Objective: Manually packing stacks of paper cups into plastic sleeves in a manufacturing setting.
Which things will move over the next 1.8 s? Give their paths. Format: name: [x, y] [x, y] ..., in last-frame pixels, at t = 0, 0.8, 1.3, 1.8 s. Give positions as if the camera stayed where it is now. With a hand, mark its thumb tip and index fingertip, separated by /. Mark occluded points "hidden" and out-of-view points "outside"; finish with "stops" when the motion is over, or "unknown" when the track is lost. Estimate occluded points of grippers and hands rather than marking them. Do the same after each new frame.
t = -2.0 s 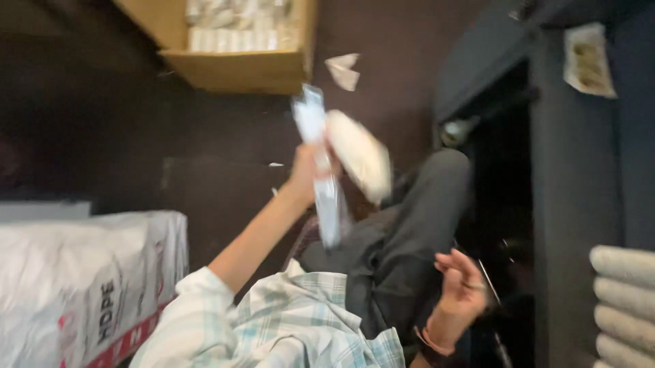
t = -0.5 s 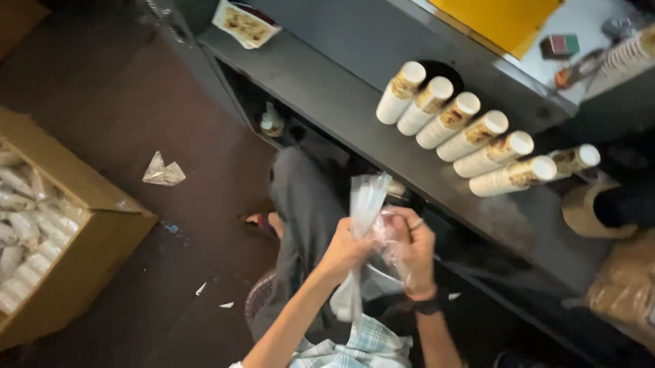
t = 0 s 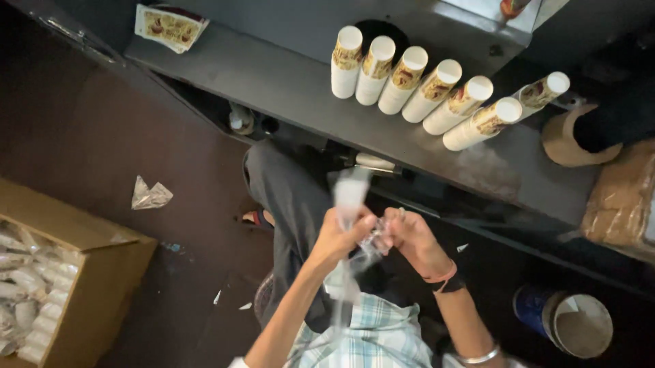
bundle of clear plastic sleeves: [348, 225] [437, 178] [357, 207] [291, 242]
stack of paper cups: [481, 125] [477, 123] [336, 295] [321, 280]
single clear plastic sleeve: [377, 240] [531, 87] [364, 257] [322, 270]
left hand: [370, 222]/[372, 229] [451, 136]/[452, 135] [373, 230]/[370, 229] [300, 254]/[304, 243]
right hand: [394, 220]/[393, 234] [486, 118]/[488, 108] [366, 266]/[349, 252] [315, 246]/[303, 234]

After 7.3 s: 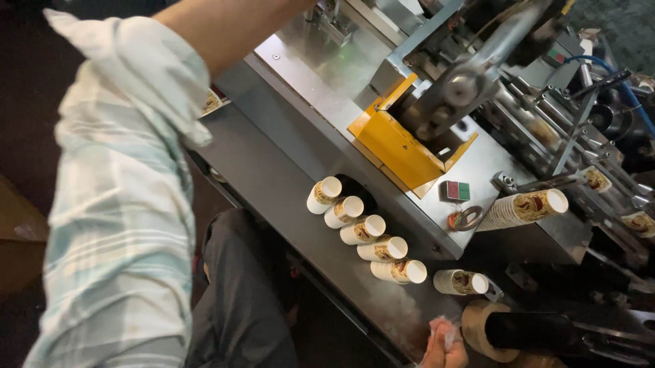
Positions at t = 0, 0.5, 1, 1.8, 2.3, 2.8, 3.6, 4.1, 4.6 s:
bundle of clear plastic sleeves: [442, 335] [441, 340] [423, 354] [307, 281] [265, 257] [308, 302] [279, 273] [230, 332] [145, 258]
long stack of paper cups: hidden hidden hidden outside outside [535, 347] outside outside [173, 336]
right hand: [443, 328]/[438, 325] [441, 335]/[435, 330] [439, 324]/[430, 321] outside unknown

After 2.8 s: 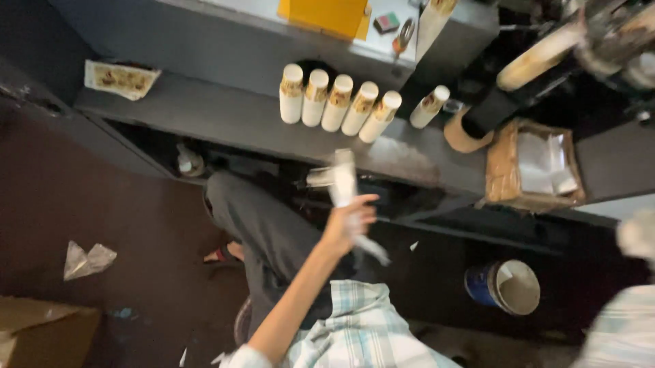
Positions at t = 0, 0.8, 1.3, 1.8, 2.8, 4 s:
bundle of clear plastic sleeves: [348, 204] [310, 187] [307, 224] [188, 247] [173, 257] [173, 258]
long stack of paper cups: [540, 57] [468, 167] [328, 275] [262, 283] [190, 268] [151, 271]
left hand: [362, 203]/[375, 199] [327, 203]/[328, 202] [334, 279]/[318, 212] [214, 248]/[217, 232] [202, 259]/[208, 240] [197, 263]/[206, 239]
right hand: [634, 30]/[654, 9] [436, 177]/[462, 147] [330, 340]/[316, 306] [339, 223]/[336, 218] [289, 147]/[306, 149] [308, 147]/[300, 141]

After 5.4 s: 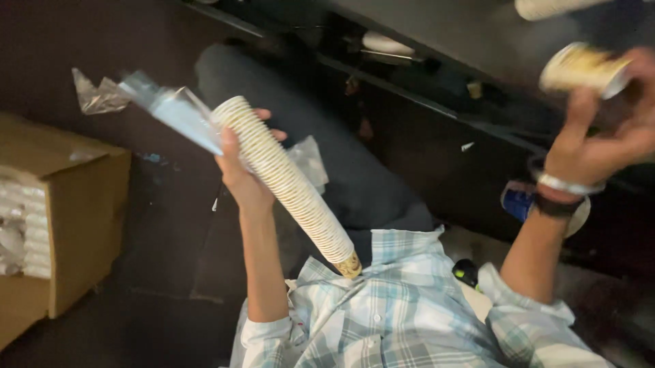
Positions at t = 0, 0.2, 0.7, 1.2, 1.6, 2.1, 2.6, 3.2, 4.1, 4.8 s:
bundle of clear plastic sleeves: [189, 123] [205, 124] [202, 117] [206, 105] [197, 103] [161, 167] [182, 207] [194, 237] [261, 180] [372, 131]
long stack of paper cups: [287, 186] [293, 184] [286, 184] [293, 182] [294, 184] [268, 216] [275, 226] [279, 235] [434, 165] outside
single printed paper cup: [585, 72] [610, 42] [608, 51] [608, 51] [608, 51] [608, 51] [557, 61] [351, 240] hidden hidden
single printed paper cup: hidden hidden hidden hidden [426, 137] [405, 178] [573, 58] [361, 237] hidden hidden
left hand: [227, 132]/[246, 109] [228, 130]/[249, 106] [221, 128]/[244, 108] [227, 119]/[249, 102] [221, 122]/[243, 98] [183, 169]/[201, 148] [187, 205]/[206, 190] [199, 227]/[221, 212] [273, 185]/[304, 179] [398, 130]/[405, 124]
right hand: [566, 91]/[607, 67] [592, 63]/[640, 41] [430, 124]/[436, 124] [445, 112]/[443, 116] [442, 143]/[423, 129] [404, 184]/[398, 164] [538, 62]/[601, 40] [346, 255]/[357, 222] [418, 205]/[463, 134] [590, 76]/outside

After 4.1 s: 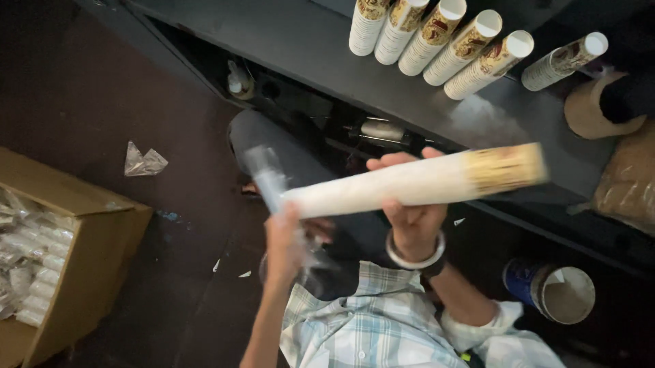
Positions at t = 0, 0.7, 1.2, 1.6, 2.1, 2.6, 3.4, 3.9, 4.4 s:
bundle of clear plastic sleeves: [278, 199] [368, 166] [376, 161] [369, 162] [363, 160] stops
long stack of paper cups: [409, 184] [582, 95] [560, 78] [564, 78] [604, 81] [567, 109] [622, 107] hidden hidden
short stack of paper cups: [563, 61] [563, 61] hidden hidden hidden hidden hidden hidden [577, 71]
stack of paper cups: hidden hidden hidden [484, 101] [525, 86] stops
stack of paper cups: hidden hidden hidden hidden hidden hidden hidden [597, 118] [568, 120]
left hand: [288, 202]/[313, 203] [388, 165]/[395, 162] [400, 174]/[393, 156] [393, 171]/[389, 156] [387, 167]/[384, 155] stops
right hand: [391, 204]/[422, 154] [534, 124]/[587, 97] [524, 104]/[592, 70] [545, 110]/[598, 77] [588, 129]/[604, 113] [525, 128]/[572, 115] [593, 142]/[617, 123] [529, 136]/[581, 123] [612, 75]/outside

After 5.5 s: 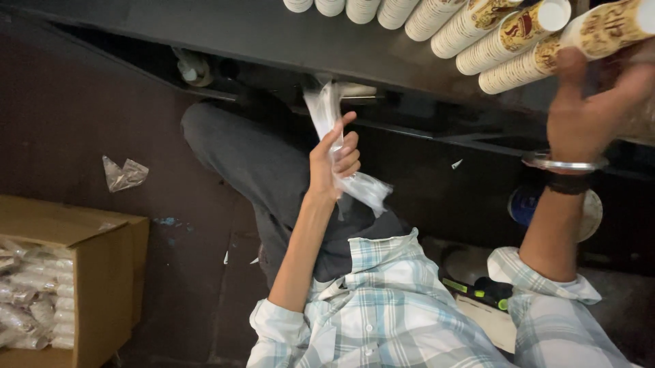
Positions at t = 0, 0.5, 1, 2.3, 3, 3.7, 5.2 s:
bundle of clear plastic sleeves: [336, 143] [334, 139] [340, 134] [293, 177] [407, 213] [439, 124] [274, 229]
short stack of paper cups: [612, 26] hidden hidden outside outside outside hidden
stack of paper cups: [522, 67] [522, 67] [522, 67] [522, 67] [522, 67] [509, 126] hidden
single clear plastic sleeve: hidden hidden hidden [347, 226] [401, 254] [543, 148] hidden
left hand: [338, 126]/[354, 117] [339, 127]/[346, 130] [356, 138]/[361, 143] [319, 169]/[322, 162] [413, 218]/[419, 211] [451, 114]/[452, 116] [293, 229]/[248, 198]

